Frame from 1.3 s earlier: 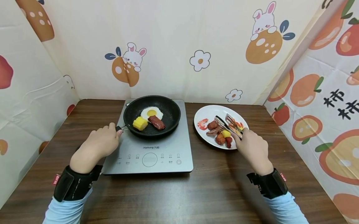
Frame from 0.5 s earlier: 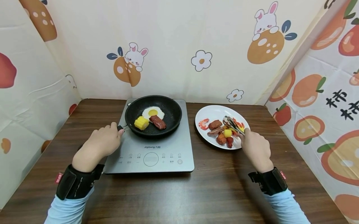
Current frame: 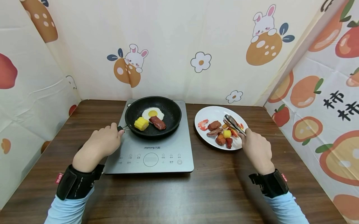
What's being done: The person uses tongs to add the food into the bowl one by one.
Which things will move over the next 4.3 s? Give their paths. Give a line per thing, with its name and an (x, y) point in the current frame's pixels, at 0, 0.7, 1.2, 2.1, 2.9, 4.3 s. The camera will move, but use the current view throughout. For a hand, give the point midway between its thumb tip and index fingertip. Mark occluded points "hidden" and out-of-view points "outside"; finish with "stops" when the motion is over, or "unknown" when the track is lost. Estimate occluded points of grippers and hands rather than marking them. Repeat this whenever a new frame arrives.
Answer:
metal tongs: (234, 124) (223, 119) (202, 117) (160, 126) (158, 124) (187, 121)
orange food chunk: (225, 126) (213, 121) (190, 119) (152, 131) (149, 129) (149, 129)
right hand: (245, 138) (235, 135) (213, 133) (172, 137) (171, 135) (198, 132)

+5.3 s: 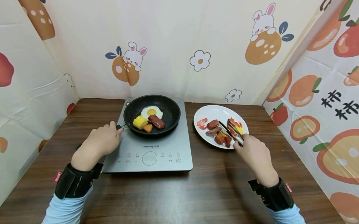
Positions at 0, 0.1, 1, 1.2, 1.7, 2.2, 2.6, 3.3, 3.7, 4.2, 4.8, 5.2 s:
metal tongs: (232, 131) (232, 132) (234, 132) (235, 131) (233, 130) (228, 123) (212, 113) (181, 103) (173, 107) stops
small yellow corn piece: (224, 133) (224, 133) (226, 133) (226, 132) (224, 129) (218, 122) (202, 110) (172, 102) (165, 107) stops
right hand: (240, 143) (242, 144) (244, 143) (245, 142) (243, 140) (237, 133) (222, 125) (188, 110) (180, 114) stops

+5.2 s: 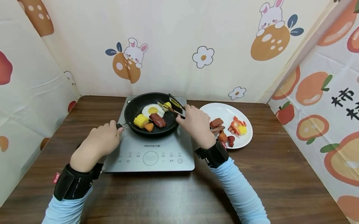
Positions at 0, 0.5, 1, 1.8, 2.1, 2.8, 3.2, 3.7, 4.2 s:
metal tongs: (173, 107) (177, 106) (195, 105) (214, 122) (212, 122) (212, 118) stops
right hand: (183, 113) (186, 111) (204, 115) (226, 135) (223, 133) (222, 130) (220, 130) (217, 126) (219, 127)

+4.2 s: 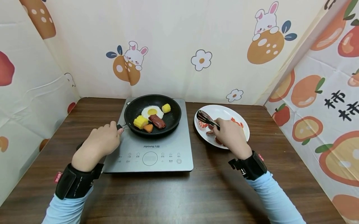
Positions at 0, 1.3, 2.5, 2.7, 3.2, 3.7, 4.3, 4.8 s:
metal tongs: (208, 119) (174, 110) (169, 116) (169, 116) (171, 116) (174, 115) (181, 117) (200, 119)
red and white shrimp: (203, 124) (169, 117) (167, 122) stops
right hand: (217, 128) (186, 119) (180, 125) (180, 124) (182, 123) (185, 124) (191, 124) (210, 128)

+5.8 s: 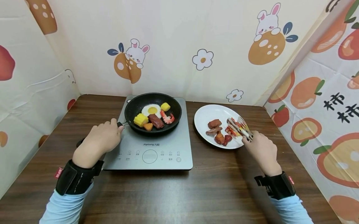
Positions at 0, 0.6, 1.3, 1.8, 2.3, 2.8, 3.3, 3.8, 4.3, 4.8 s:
metal tongs: (240, 128) (239, 128) (240, 127) (231, 120) (216, 109) (184, 97) (153, 97) (148, 102) (153, 101) (154, 101)
red and white shrimp: (231, 128) (230, 128) (229, 127) (219, 120) (202, 110) (172, 101) (145, 104) (140, 108) stops
right hand: (251, 139) (248, 137) (248, 135) (241, 129) (224, 117) (193, 104) (163, 104) (158, 109) (162, 108) (164, 109)

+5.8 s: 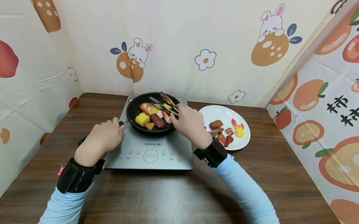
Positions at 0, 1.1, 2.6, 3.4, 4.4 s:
metal tongs: (165, 105) (206, 113) (214, 120) (216, 119) (215, 124)
brown meat chunk: (216, 124) hidden (211, 120) (209, 117) (209, 129)
right hand: (175, 111) (215, 123) (223, 131) (225, 129) (226, 132)

